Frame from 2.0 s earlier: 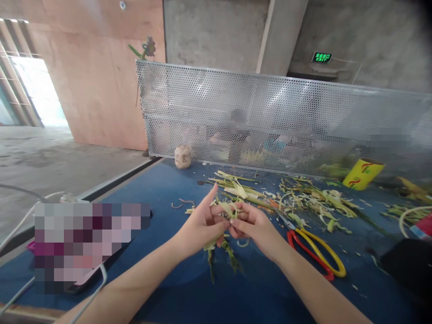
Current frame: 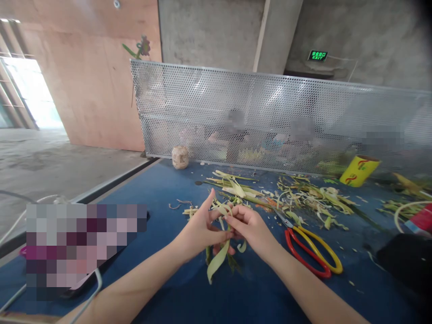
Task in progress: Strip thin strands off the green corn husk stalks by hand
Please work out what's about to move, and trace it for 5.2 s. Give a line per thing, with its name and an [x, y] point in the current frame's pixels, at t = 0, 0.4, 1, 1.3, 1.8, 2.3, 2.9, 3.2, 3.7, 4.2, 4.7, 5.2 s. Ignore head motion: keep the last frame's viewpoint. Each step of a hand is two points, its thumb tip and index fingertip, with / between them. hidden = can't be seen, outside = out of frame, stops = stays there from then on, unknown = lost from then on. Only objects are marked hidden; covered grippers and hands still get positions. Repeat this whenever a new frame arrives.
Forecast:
left hand: [234, 234]/[210, 187] [235, 230]/[209, 187] [235, 234]/[205, 184] [235, 232]/[205, 186] [238, 224]/[219, 188] [230, 216]/[211, 183] [230, 218]/[210, 182] [229, 217]/[200, 181] [226, 208]/[209, 185] [231, 216]/[205, 180] [227, 213]/[203, 181] [234, 222]/[207, 186]
right hand: [225, 216]/[231, 223] [228, 214]/[232, 222] [226, 214]/[230, 222] [232, 211]/[233, 212] [238, 208]/[240, 212] [227, 223]/[228, 217] [229, 227]/[233, 239] [234, 227]/[238, 241] [229, 220]/[227, 216] [225, 220]/[223, 223] [227, 216]/[233, 224] [229, 214]/[227, 224]

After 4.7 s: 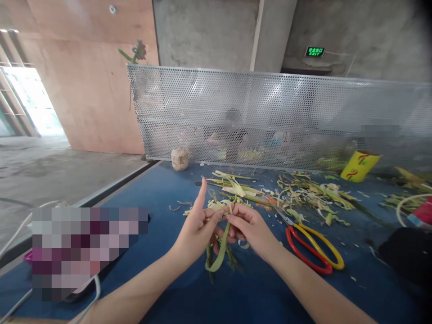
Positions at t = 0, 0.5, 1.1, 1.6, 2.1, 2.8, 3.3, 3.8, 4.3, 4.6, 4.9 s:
left hand: [225, 213]/[201, 182] [233, 221]/[205, 187] [233, 223]/[210, 189] [234, 225]/[210, 190] [233, 219]/[214, 192] [226, 216]/[207, 189] [227, 221]/[210, 189] [220, 216]/[203, 185] [230, 238]/[214, 190] [232, 230]/[212, 190] [223, 220]/[203, 189]
right hand: [225, 215]/[232, 224] [227, 213]/[226, 223] [229, 212]/[231, 213] [230, 211]/[231, 209] [231, 212]/[234, 205] [226, 227]/[218, 231] [231, 209]/[232, 214] [226, 227]/[228, 234] [233, 220]/[230, 221] [230, 220]/[229, 222] [233, 221]/[231, 205]

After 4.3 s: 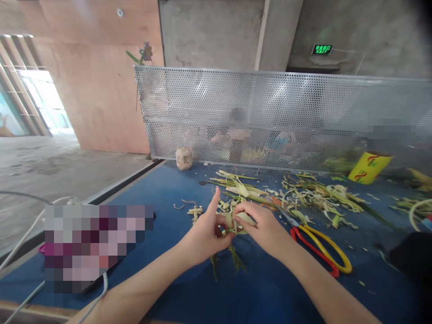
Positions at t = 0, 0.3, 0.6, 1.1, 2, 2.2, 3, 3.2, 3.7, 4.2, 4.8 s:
pale green corn husk strip: [232, 221] [232, 220] [232, 219] [230, 217] [230, 231] [230, 233] [231, 239] [234, 232] stops
left hand: [234, 237]/[218, 189] [236, 230]/[217, 189] [227, 219]/[207, 188] [227, 221]/[207, 201] [240, 241]/[219, 195] [242, 231]/[226, 198] [241, 242]/[219, 194] [241, 241]/[217, 196] [240, 232]/[220, 203] [238, 232]/[224, 206] [236, 231]/[225, 207]
right hand: [237, 220]/[234, 220] [234, 220]/[233, 221] [237, 220]/[236, 204] [249, 209]/[248, 200] [236, 215]/[226, 230] [239, 209]/[228, 220] [230, 223]/[241, 236] [237, 212]/[237, 222] [236, 235]/[236, 232] [243, 232]/[238, 225] [233, 218]/[238, 226]

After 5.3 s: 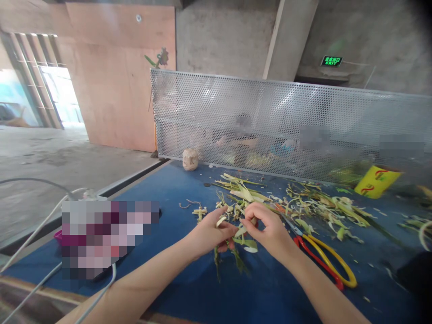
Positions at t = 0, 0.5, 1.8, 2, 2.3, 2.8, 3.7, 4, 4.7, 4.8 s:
pale green corn husk strip: [238, 231] [236, 232] [230, 222] [230, 220] [231, 220] [233, 215] [231, 205] [229, 205] [241, 236] [240, 234]
left hand: [239, 229]/[227, 207] [240, 229]/[229, 209] [232, 222]/[227, 223] [233, 223]/[229, 225] [236, 226]/[236, 224] [235, 225]/[237, 215] [219, 203]/[220, 198] [225, 205]/[224, 195] [247, 227]/[231, 204] [250, 233]/[232, 203]
right hand: [244, 221]/[252, 230] [244, 225]/[245, 231] [242, 234]/[221, 228] [240, 235]/[222, 230] [242, 239]/[227, 232] [250, 225]/[238, 223] [265, 216]/[259, 218] [260, 224]/[254, 230] [239, 220]/[236, 224] [239, 222]/[236, 225]

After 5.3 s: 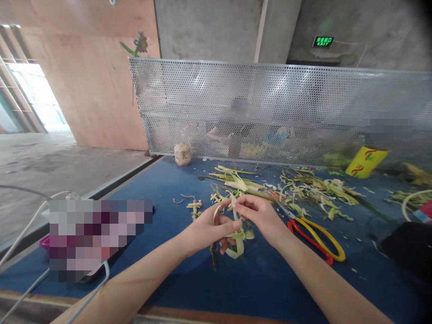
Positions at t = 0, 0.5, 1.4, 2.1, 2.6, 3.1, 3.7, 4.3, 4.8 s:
pale green corn husk strip: [236, 221] [227, 208] [230, 209] [234, 210] [234, 214] [229, 207] [236, 204] [233, 204] [232, 207]
left hand: [244, 225]/[234, 201] [234, 218]/[222, 187] [236, 212]/[220, 187] [237, 213]/[221, 186] [231, 214]/[209, 177] [225, 205]/[209, 171] [235, 213]/[216, 182] [235, 209]/[207, 183] [233, 207]/[198, 185]
right hand: [234, 205]/[235, 210] [236, 214]/[229, 204] [235, 211]/[234, 210] [236, 202]/[229, 208] [228, 220]/[223, 214] [232, 210]/[234, 215] [241, 201]/[234, 201] [235, 203]/[226, 192] [234, 204]/[227, 202]

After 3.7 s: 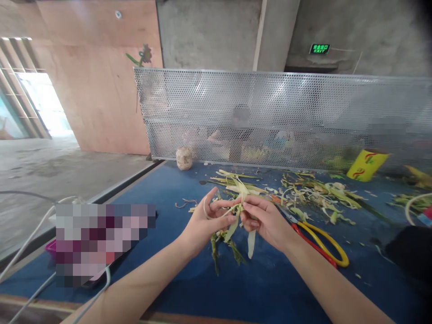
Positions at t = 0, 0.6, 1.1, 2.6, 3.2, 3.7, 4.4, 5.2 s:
pale green corn husk strip: [238, 208] [235, 208] [234, 211] [225, 213] [227, 215] [229, 214] [232, 216] [235, 217]
left hand: [236, 217]/[218, 187] [237, 213]/[209, 187] [235, 211]/[200, 189] [230, 210]/[204, 186] [226, 208]/[206, 189] [233, 215]/[205, 188] [230, 208]/[210, 191] [234, 215]/[218, 191]
right hand: [242, 204]/[235, 205] [236, 207]/[227, 196] [235, 208]/[229, 206] [229, 227]/[233, 230] [232, 225]/[242, 242] [233, 218]/[237, 228] [239, 207]/[237, 219] [241, 203]/[242, 212]

